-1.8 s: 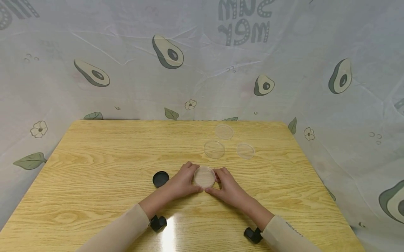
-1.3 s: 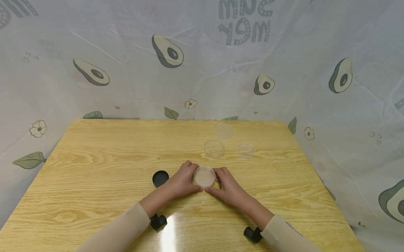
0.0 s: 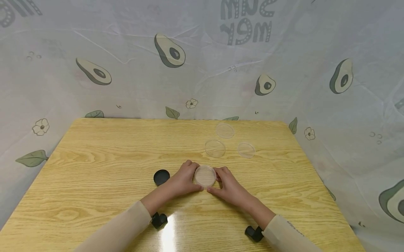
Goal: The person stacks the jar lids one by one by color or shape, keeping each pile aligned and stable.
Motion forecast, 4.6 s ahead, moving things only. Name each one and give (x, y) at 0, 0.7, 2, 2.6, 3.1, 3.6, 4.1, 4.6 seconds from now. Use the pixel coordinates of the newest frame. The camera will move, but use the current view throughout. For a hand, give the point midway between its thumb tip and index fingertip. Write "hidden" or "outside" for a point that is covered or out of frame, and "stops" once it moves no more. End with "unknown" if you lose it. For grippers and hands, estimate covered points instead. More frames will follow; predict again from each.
small clear round lid: (246, 149) (246, 149) (246, 149) (246, 150) (240, 152) (220, 161) (208, 172) (206, 173)
right hand: (212, 179) (238, 169) (251, 150) (250, 151) (244, 151) (224, 161) (212, 173) (209, 175)

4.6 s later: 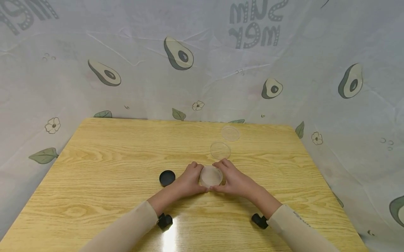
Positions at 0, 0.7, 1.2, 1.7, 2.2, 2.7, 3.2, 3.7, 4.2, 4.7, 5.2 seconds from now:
right hand: (215, 177) (215, 176) (215, 176) (215, 176) (215, 176) (215, 175) (215, 175) (214, 175) (214, 175) (214, 174) (221, 172)

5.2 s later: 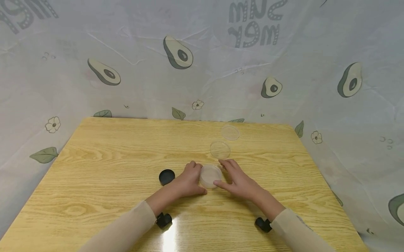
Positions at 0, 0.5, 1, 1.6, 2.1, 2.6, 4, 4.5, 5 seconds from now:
transparent round lid with thin rim: (220, 150) (220, 150) (220, 150) (220, 150) (221, 149) (220, 149) (242, 161) (255, 171) (258, 178)
left hand: (209, 180) (200, 163) (208, 142) (215, 144) (218, 148) (219, 149) (241, 160) (253, 170) (255, 176)
right hand: (220, 171) (234, 160) (237, 153) (231, 150) (228, 150) (227, 150) (250, 162) (262, 173) (265, 179)

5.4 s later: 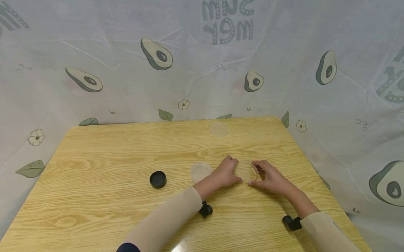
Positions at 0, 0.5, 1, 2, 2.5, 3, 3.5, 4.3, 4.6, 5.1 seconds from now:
frosted translucent round lid: (218, 129) (218, 129) (218, 129) (218, 129) (218, 129) (218, 129) (218, 129) (218, 130) (222, 133) (234, 140)
right hand: (253, 172) (253, 173) (253, 172) (247, 143) (233, 133) (227, 131) (224, 130) (224, 131) (228, 133) (240, 141)

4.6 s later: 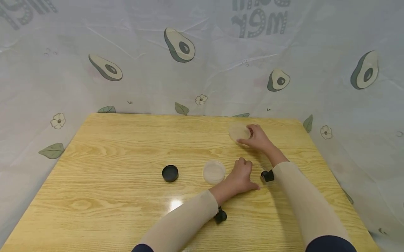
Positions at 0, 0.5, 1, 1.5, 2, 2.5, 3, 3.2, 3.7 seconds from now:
frosted translucent round lid: (239, 132) (252, 141) (260, 157) (262, 169) (262, 173) stops
right hand: (245, 133) (258, 142) (267, 158) (269, 170) (268, 174) stops

